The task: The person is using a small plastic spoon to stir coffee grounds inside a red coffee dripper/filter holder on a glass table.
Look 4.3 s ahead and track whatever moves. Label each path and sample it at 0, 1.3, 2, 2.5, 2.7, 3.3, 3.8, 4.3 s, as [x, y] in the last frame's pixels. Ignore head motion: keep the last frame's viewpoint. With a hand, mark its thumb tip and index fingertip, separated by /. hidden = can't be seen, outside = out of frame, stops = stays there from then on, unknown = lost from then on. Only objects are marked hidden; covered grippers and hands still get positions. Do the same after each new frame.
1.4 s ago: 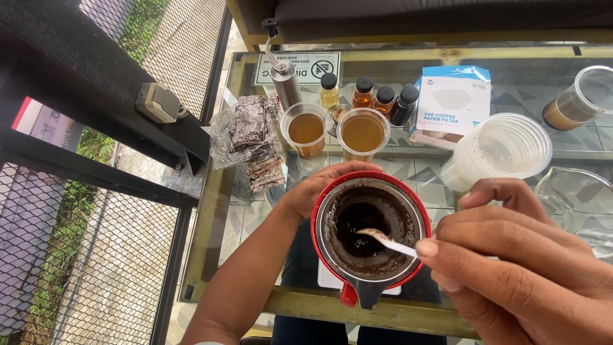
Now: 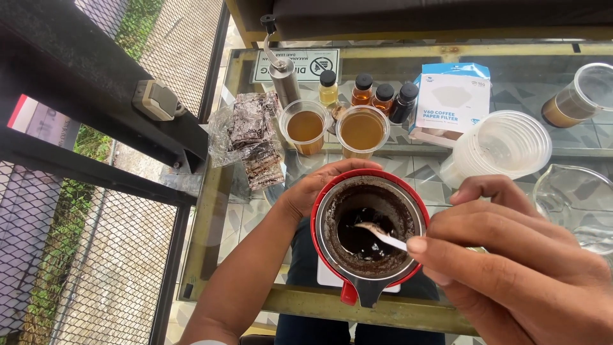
small white plastic spoon: [384, 237] [380, 228] [383, 247] [390, 222] [385, 229] [386, 227] [394, 230] [389, 248]
right hand: [430, 262]/[412, 251] [432, 248]/[415, 232] [453, 268]/[438, 251] [456, 256]/[442, 239] [432, 249]/[420, 230] [439, 245]/[430, 225] [453, 249]/[439, 231] [448, 271]/[431, 247]

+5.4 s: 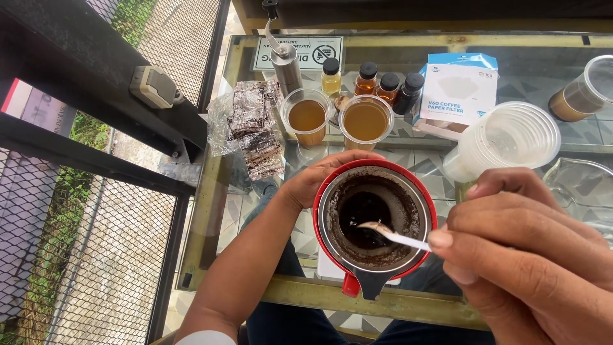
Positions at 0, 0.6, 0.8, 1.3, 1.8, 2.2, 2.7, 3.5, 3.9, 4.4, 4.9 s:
small white plastic spoon: [395, 237] [399, 220] [388, 227] [388, 231] [396, 230] [409, 218] [400, 246] [395, 245] [394, 217] [394, 240] [394, 227]
right hand: [454, 259]/[432, 240] [454, 240]/[442, 217] [437, 255]/[429, 236] [434, 266]/[423, 243] [445, 260]/[434, 246] [458, 247]/[452, 233] [457, 276]/[439, 257] [451, 276]/[434, 248] [448, 254]/[431, 227] [449, 261]/[430, 238] [435, 266]/[414, 244]

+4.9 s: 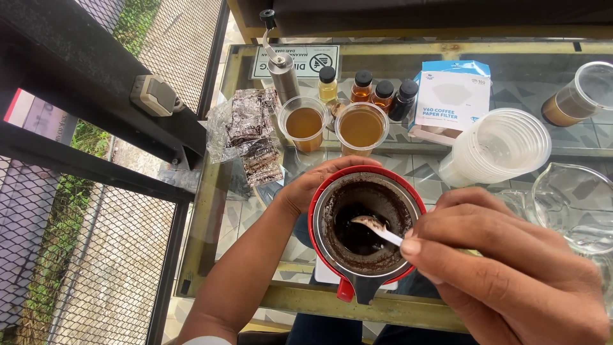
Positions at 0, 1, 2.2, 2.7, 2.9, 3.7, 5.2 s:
small white plastic spoon: [384, 233] [384, 246] [388, 223] [385, 236] [389, 222] [387, 226] [382, 227]
right hand: [424, 270]/[404, 249] [434, 268]/[421, 254] [433, 248]/[425, 232] [428, 251]/[425, 237] [438, 251]/[429, 236] [436, 252]/[425, 236] [433, 248]/[416, 230]

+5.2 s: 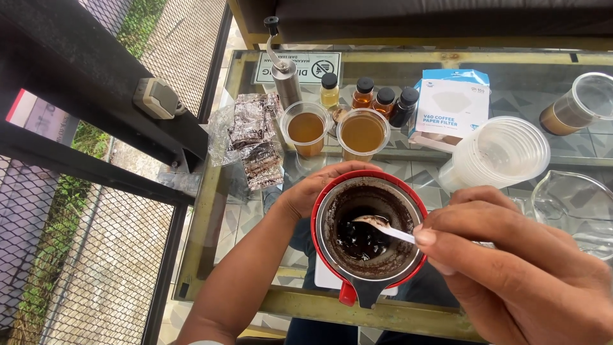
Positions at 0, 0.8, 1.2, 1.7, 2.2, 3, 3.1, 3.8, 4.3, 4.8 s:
small white plastic spoon: [387, 230] [386, 244] [385, 244] [389, 245] [390, 241] [392, 241] [391, 243] [391, 248] [389, 243] [394, 235]
right hand: [437, 252]/[421, 233] [438, 263]/[419, 241] [444, 279]/[419, 252] [434, 273]/[420, 252] [435, 269]/[423, 249] [432, 271]/[413, 263] [433, 275]/[416, 267] [447, 277]/[429, 262] [431, 276]/[412, 264] [445, 270]/[428, 251]

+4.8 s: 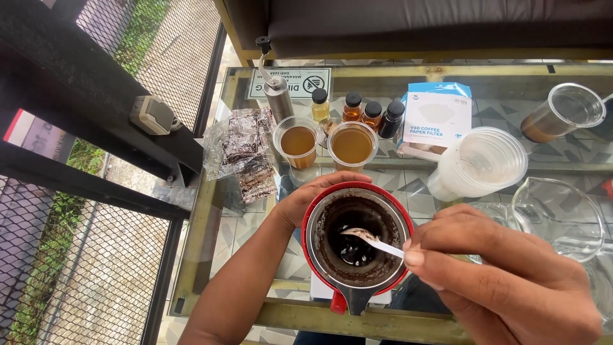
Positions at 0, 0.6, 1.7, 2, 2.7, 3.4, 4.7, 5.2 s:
small white plastic spoon: [376, 243] [375, 246] [371, 252] [377, 235] [373, 256] [376, 256] [375, 238] [370, 249]
right hand: [424, 275]/[408, 258] [417, 269]/[403, 253] [424, 277]/[406, 263] [422, 261]/[413, 246] [425, 284]/[408, 266] [422, 277]/[413, 261] [425, 269]/[408, 254] [420, 265]/[404, 245]

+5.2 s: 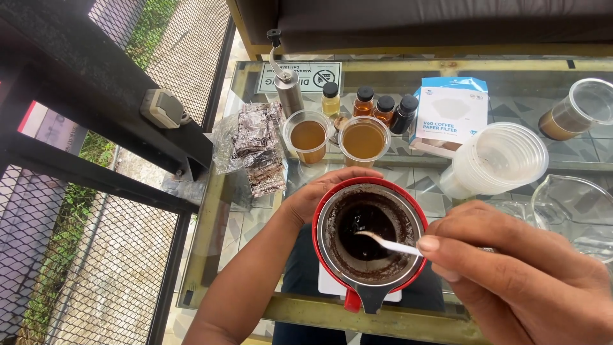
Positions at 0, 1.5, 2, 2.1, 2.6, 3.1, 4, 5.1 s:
right hand: [440, 261]/[423, 240] [436, 262]/[421, 241] [446, 279]/[427, 257] [449, 276]/[427, 248] [446, 271]/[423, 245] [445, 264]/[426, 243] [441, 265]/[423, 241] [437, 275]/[422, 254]

